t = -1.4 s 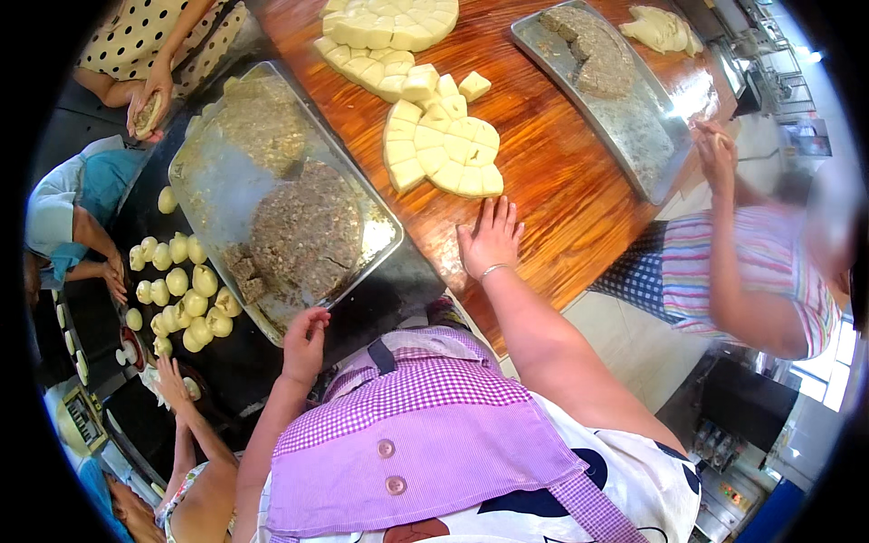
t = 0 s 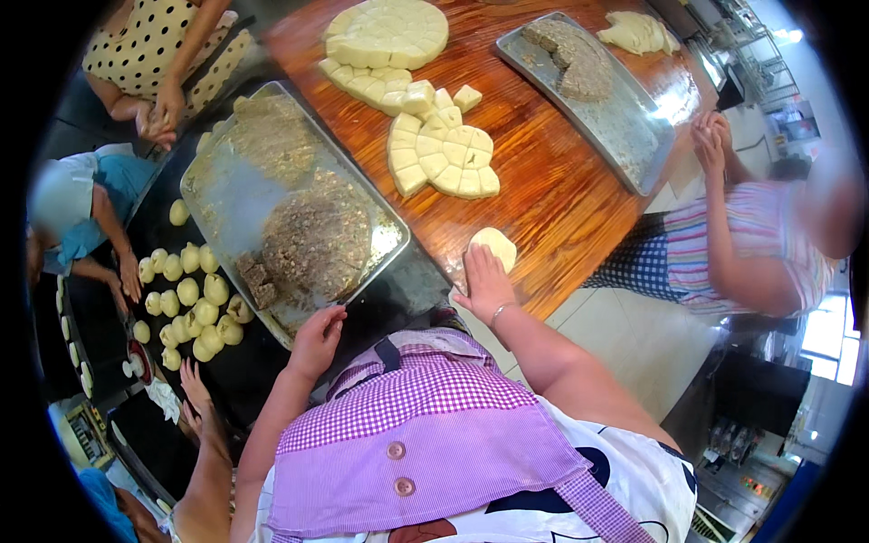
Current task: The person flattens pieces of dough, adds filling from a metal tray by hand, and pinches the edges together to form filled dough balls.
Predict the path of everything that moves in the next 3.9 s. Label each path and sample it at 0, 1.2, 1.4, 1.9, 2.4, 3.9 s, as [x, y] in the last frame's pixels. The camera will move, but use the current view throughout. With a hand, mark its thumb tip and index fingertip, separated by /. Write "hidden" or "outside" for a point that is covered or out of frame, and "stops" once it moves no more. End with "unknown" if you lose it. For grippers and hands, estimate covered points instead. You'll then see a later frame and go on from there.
pale dough piece: [493, 250] [308, 352] [291, 369] [282, 380] [288, 361] [295, 301]
chunk of brown nut filling: hidden [371, 260] [371, 260] [371, 260] [358, 272] [359, 279]
left hand: [338, 325]/[342, 311] [268, 339]/[302, 316] [256, 363]/[278, 338] [252, 376]/[269, 351] [264, 358]/[275, 341] [293, 296]/[292, 281]
right hand: [456, 291]/[471, 247] [347, 321]/[342, 308] [361, 314]/[358, 304] [326, 321]/[327, 312] [331, 313]/[332, 277] [300, 282]/[287, 273]

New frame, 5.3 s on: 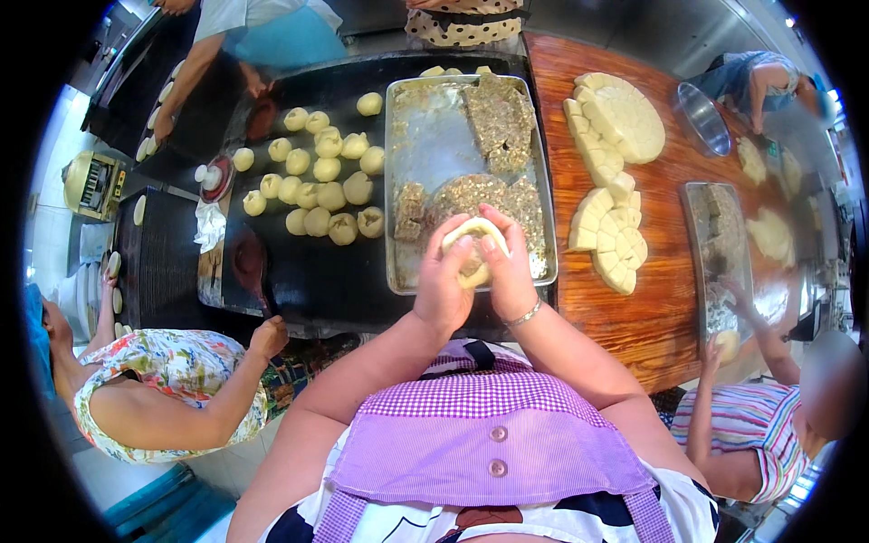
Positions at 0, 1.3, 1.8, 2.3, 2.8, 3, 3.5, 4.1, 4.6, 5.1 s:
pale dough piece: [474, 248] [476, 239] [464, 244] [414, 251] [414, 273] [412, 294] [426, 319] [426, 341] [465, 338] [440, 273]
chunk of brown nut filling: [472, 257] hidden hidden [455, 252] [443, 269] [449, 282] hidden hidden hidden hidden
left hand: [457, 239]/[464, 220] [447, 233]/[467, 221] [453, 226]/[462, 219] [458, 270]/[454, 220] [464, 302]/[446, 243] [458, 310]/[458, 264] [464, 323]/[463, 264] [468, 329]/[463, 286] [486, 319]/[487, 295] [452, 267]/[446, 232]
right hand: [484, 237]/[487, 213] [461, 246]/[476, 228] [465, 260]/[469, 225] [490, 222]/[458, 221] [447, 249]/[433, 242] [465, 243]/[422, 257] [474, 252]/[424, 265] [453, 298]/[425, 281] [495, 254]/[452, 261] [470, 220]/[434, 231]

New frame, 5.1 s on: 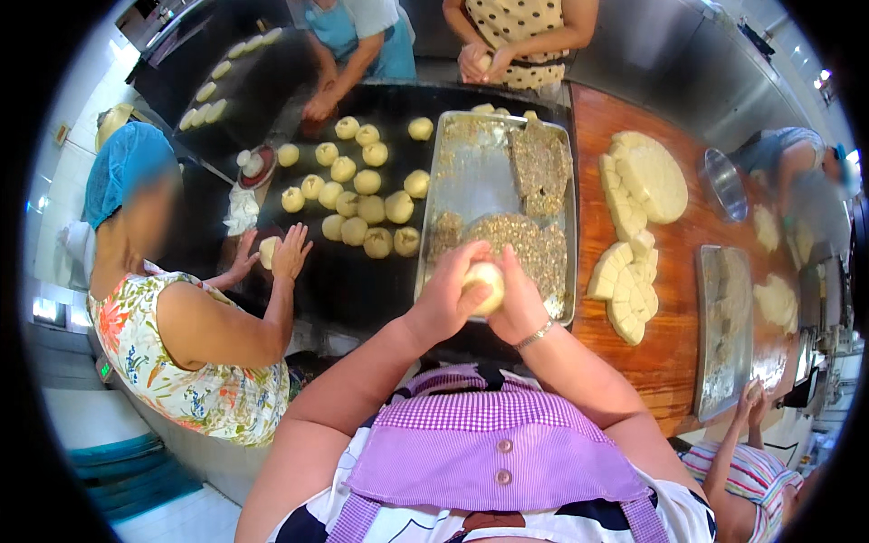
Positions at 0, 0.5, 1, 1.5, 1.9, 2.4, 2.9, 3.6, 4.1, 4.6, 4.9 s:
pale dough piece: [483, 286] [469, 284] [430, 280] [316, 206] [314, 216] [340, 213] stops
pale dough piece: hidden hidden hidden hidden [635, 327] [623, 326] [607, 367] [597, 365] [590, 364] [584, 382] [537, 337]
left hand: [487, 287]/[486, 254] [472, 274]/[482, 258] [426, 262]/[440, 254] [298, 203]/[304, 201] [315, 215]/[309, 211] [401, 282]/[405, 262] [421, 297]/[430, 284] [444, 312]/[455, 300] [448, 314]/[459, 303] [473, 327]/[485, 317] [478, 299]/[498, 325]
right hand: [507, 248]/[471, 253] [494, 245]/[453, 256] [472, 255]/[457, 252] [545, 319]/[539, 319] [583, 364]/[593, 359] [611, 338]/[639, 324] [594, 377]/[608, 372] [585, 351]/[610, 345] [579, 366]/[605, 357] [588, 388]/[593, 392] [542, 345]/[548, 337]

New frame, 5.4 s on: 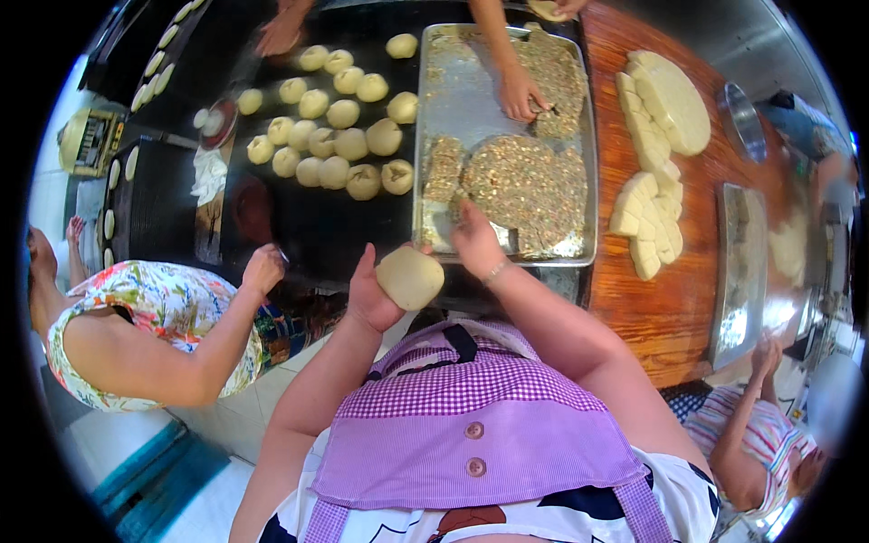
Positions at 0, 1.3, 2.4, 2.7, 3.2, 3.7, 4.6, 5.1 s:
pale dough piece: [409, 277] [438, 260] [505, 228] [515, 211] [528, 197] [529, 207] [537, 213] [534, 216]
chunk of brown nut filling: [456, 210] [446, 247] [510, 231] [524, 232] [522, 219] [530, 210] hidden hidden
left hand: [368, 243]/[414, 243] [429, 214]/[460, 209] [494, 209]/[496, 196] [515, 205]/[513, 193] [507, 190]/[515, 176] [504, 184]/[516, 180] [514, 197]/[515, 183] [516, 208]/[519, 192]
right hand: [453, 230]/[462, 205] [459, 252]/[442, 201] [554, 200]/[526, 183] [531, 202]/[514, 194] [537, 194]/[529, 176] [520, 204]/[521, 188] [532, 208]/[530, 197] [525, 212]/[527, 195]

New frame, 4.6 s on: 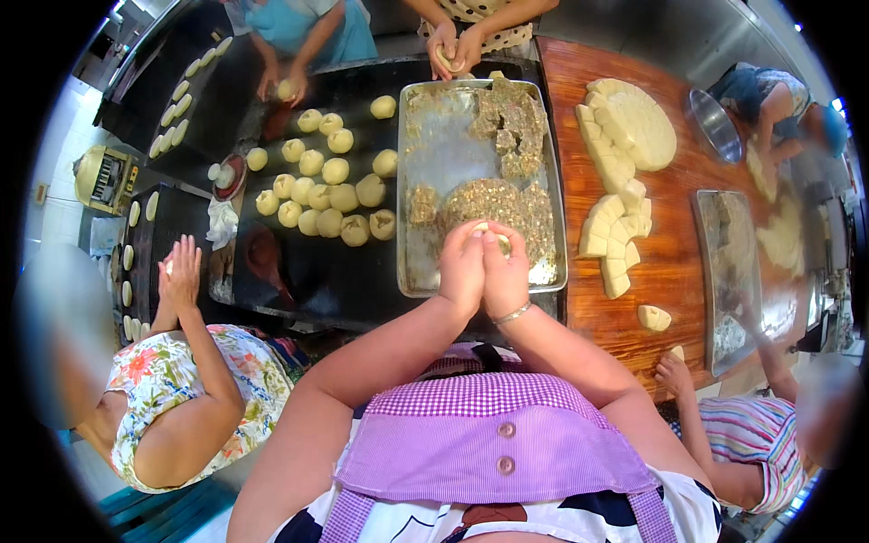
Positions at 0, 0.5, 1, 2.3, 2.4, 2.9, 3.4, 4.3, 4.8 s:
pale dough piece: [493, 239] [487, 241] [486, 249] [476, 267] [477, 264] [479, 292] [468, 281] [478, 305] [464, 308]
left hand: [475, 229]/[478, 217] [475, 236]/[478, 224] [469, 232]/[480, 220] [461, 247]/[476, 217] [486, 271]/[483, 225] [477, 269]/[488, 248] [482, 267]/[485, 229] [486, 276]/[494, 259] [478, 290]/[484, 268]
right hand: [489, 235]/[489, 226] [482, 239]/[485, 225] [486, 231]/[486, 221] [493, 245]/[484, 229] [499, 241]/[486, 231] [500, 254]/[477, 244] [486, 255]/[466, 235] [508, 231]/[465, 239] [509, 236]/[459, 240]

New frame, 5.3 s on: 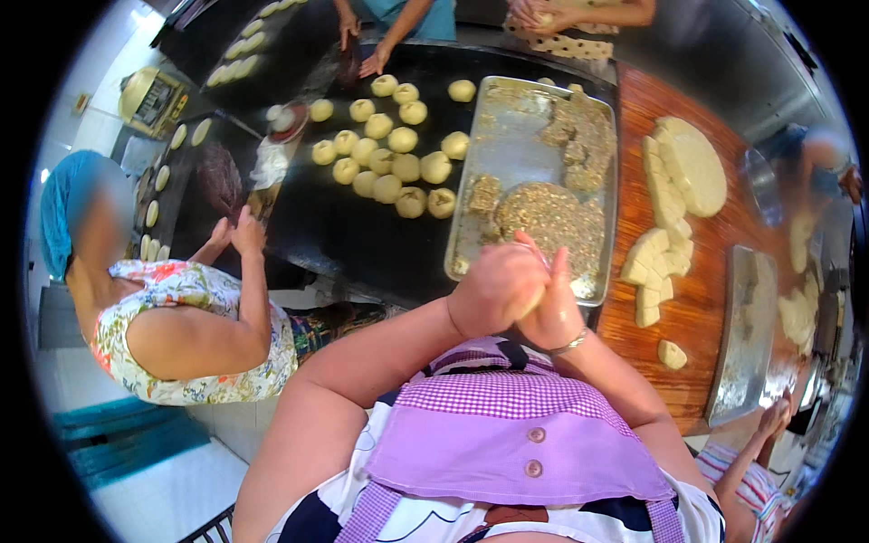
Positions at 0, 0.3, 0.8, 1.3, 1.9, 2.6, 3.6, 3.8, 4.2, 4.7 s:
pale dough piece: [530, 299] [497, 260] [467, 255] [393, 233] [353, 211] stops
pale dough piece: [648, 315] [648, 315] [648, 315] [648, 315] [648, 315] [648, 315] hidden hidden [609, 364] [596, 349]
left hand: [537, 292]/[547, 272] [518, 279]/[502, 224] [485, 256]/[488, 227] [375, 212]/[386, 212] [342, 199]/[332, 204] [544, 251]/[552, 223] [521, 301]/[533, 290] [519, 304]/[531, 293] [518, 307]/[530, 297] [517, 310]/[526, 299]
right hand: [561, 246]/[515, 235] [533, 234]/[498, 218] [501, 209]/[463, 216] [530, 236]/[517, 234] [575, 316]/[575, 313] [603, 262]/[578, 247] [595, 337]/[620, 325] [596, 331]/[620, 320] [590, 324]/[619, 318] [575, 350]/[606, 341]

